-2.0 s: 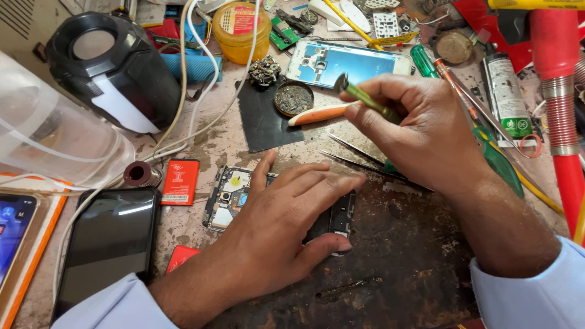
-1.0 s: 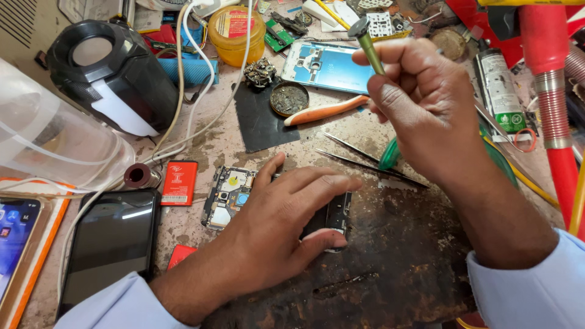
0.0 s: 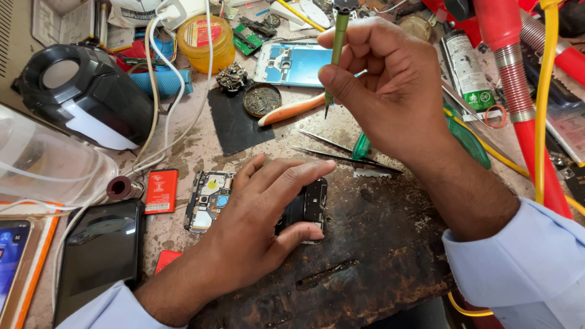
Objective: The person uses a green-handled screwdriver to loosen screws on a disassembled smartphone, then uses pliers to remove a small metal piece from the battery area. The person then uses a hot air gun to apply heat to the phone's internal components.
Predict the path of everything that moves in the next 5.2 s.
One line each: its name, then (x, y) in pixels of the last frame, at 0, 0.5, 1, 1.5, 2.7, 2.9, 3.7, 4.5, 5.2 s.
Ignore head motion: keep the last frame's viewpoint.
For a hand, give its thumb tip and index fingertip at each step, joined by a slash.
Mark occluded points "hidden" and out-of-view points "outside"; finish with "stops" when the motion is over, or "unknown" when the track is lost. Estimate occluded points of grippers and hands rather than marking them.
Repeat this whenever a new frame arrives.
light green precision screwdriver: (335, 55) (334, 57) (327, 69) (306, 88) (319, 83) (352, 101) (351, 131) (354, 135) (405, 151)
left hand: (322, 234)/(329, 164) (322, 231)/(324, 173) (317, 233)/(312, 203) (335, 318)/(309, 238) outside/(311, 217) outside/(311, 209) (341, 313)/(313, 209) (338, 312)/(314, 213) (316, 237)/(321, 218)
right hand: (323, 76)/(326, 52) (322, 77)/(325, 50) (318, 90)/(318, 61) (294, 106)/(326, 45) (311, 92)/(336, 26) (346, 115)/(376, 44) (349, 147)/(378, 93) (351, 155)/(381, 98) (397, 164)/(443, 105)

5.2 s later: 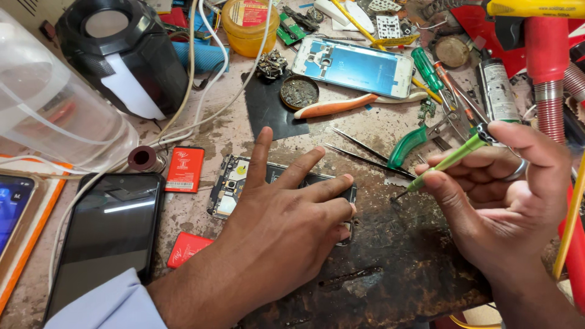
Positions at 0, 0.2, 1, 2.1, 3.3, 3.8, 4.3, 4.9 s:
light green precision screwdriver: (444, 164) (440, 163) (416, 138) (400, 156) (416, 145) (397, 145) (389, 149) (393, 147)
left hand: (341, 235)/(347, 217) (339, 235)/(344, 217) (351, 231)/(338, 220) (354, 224)/(337, 224) (362, 248)/(343, 218) (362, 257)/(341, 215) (356, 254)/(343, 220) (356, 253)/(347, 215)
right hand: (432, 177)/(495, 126) (427, 177)/(490, 126) (411, 155)/(468, 91) (390, 173)/(446, 114) (405, 160)/(471, 106) (390, 160)/(442, 111) (382, 164)/(429, 117) (385, 160)/(431, 115)

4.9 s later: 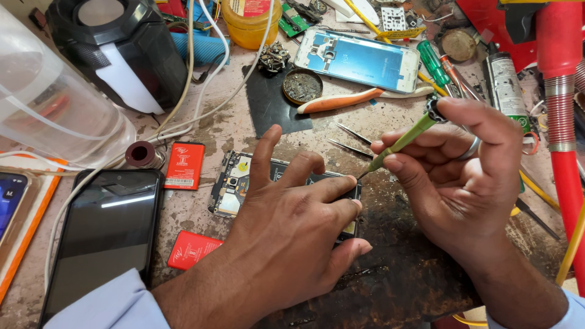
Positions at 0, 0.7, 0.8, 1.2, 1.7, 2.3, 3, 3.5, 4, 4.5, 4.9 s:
light green precision screwdriver: (402, 142) (404, 140) (404, 140) (402, 141) (399, 142) (391, 149) (387, 146) (391, 146) (386, 150) (386, 154) (483, 44)
left hand: (361, 251)/(352, 212) (359, 248)/(352, 211) (359, 248)/(352, 211) (359, 246)/(351, 214) (359, 245)/(351, 212) (362, 262)/(348, 210) (373, 312)/(336, 219) (338, 251)/(342, 195) (336, 247)/(345, 199) (343, 257)/(348, 198) (360, 301)/(352, 208)
right hand: (393, 156)/(444, 108) (395, 153)/(449, 100) (397, 154)/(450, 102) (394, 154)/(446, 106) (393, 157)/(441, 110) (380, 169)/(432, 116) (382, 165)/(428, 118) (382, 166)/(431, 120) (371, 172)/(417, 129) (373, 174)/(420, 138) (456, 70)/outside

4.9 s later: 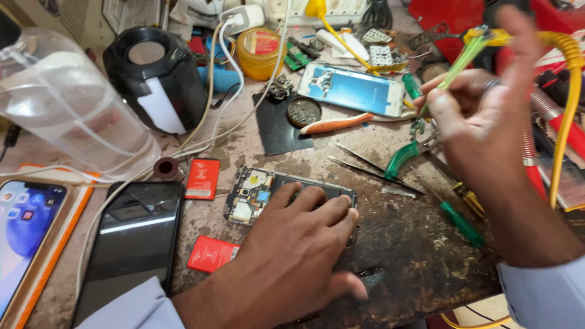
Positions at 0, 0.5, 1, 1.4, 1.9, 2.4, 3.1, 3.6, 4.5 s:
light green precision screwdriver: (451, 76) (383, 122) (396, 121) (391, 124) (388, 205) (426, 178) (418, 195) (433, 189) (409, 193)
left hand: (361, 296)/(351, 214) (345, 258)/(349, 219) (347, 255)/(345, 220) (343, 255)/(342, 216) (341, 244)/(343, 205) (339, 242)/(347, 220) (339, 245)/(340, 220) stops
right hand: (432, 96)/(484, 31) (371, 129)/(382, 125) (381, 127)/(382, 124) (379, 133)/(387, 130) (379, 214)/(380, 202) (414, 193)/(488, 144) (401, 206)/(463, 179) (412, 200)/(485, 172) (394, 210)/(450, 169)

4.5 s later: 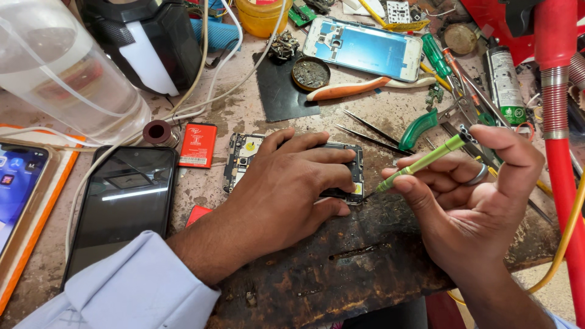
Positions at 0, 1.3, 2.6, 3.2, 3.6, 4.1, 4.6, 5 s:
light green precision screwdriver: (422, 163) (425, 172) (414, 173) (406, 188) (397, 181) (406, 187) (408, 189) (409, 184)
right hand: (404, 181)/(471, 137) (406, 186)/(477, 145) (402, 185)/(460, 151) (382, 201)/(450, 163) (394, 207)/(434, 166) (392, 201)/(450, 160) (385, 212)/(454, 165) (387, 198)/(451, 158)

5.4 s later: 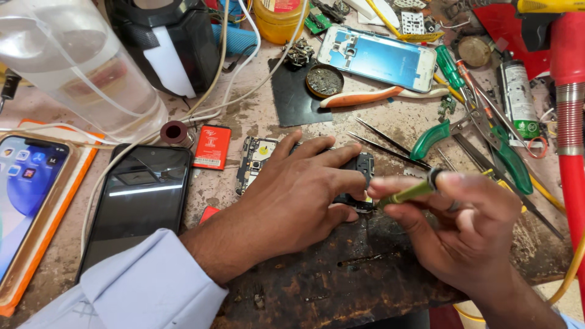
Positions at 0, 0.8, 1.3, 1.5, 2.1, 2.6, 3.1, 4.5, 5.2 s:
light green precision screwdriver: (408, 193) (422, 130) (411, 133) (398, 128) (341, 191) (416, 101) (400, 126) (429, 76) (466, 40)
disassembled smartphone with black battery: (306, 174) (301, 185) (302, 196) (302, 196) (296, 194) (370, 108) (355, 150) (319, 196) (322, 194)
left hand: (351, 222)/(358, 198) (345, 235)/(354, 208) (302, 235)/(291, 189) (283, 176)/(263, 144) (274, 235)/(289, 149) (228, 44)/(226, 17) (237, 90)/(244, 78) (311, 247)/(327, 163) (308, 241)/(327, 162)
right hand: (397, 214)/(443, 174) (418, 140)/(404, 105) (393, 147)/(402, 117) (376, 135)/(378, 115) (335, 256)/(320, 157) (381, 147)/(386, 101) (380, 188)/(365, 128) (416, 83)/(429, 80) (447, 58)/(451, 48)

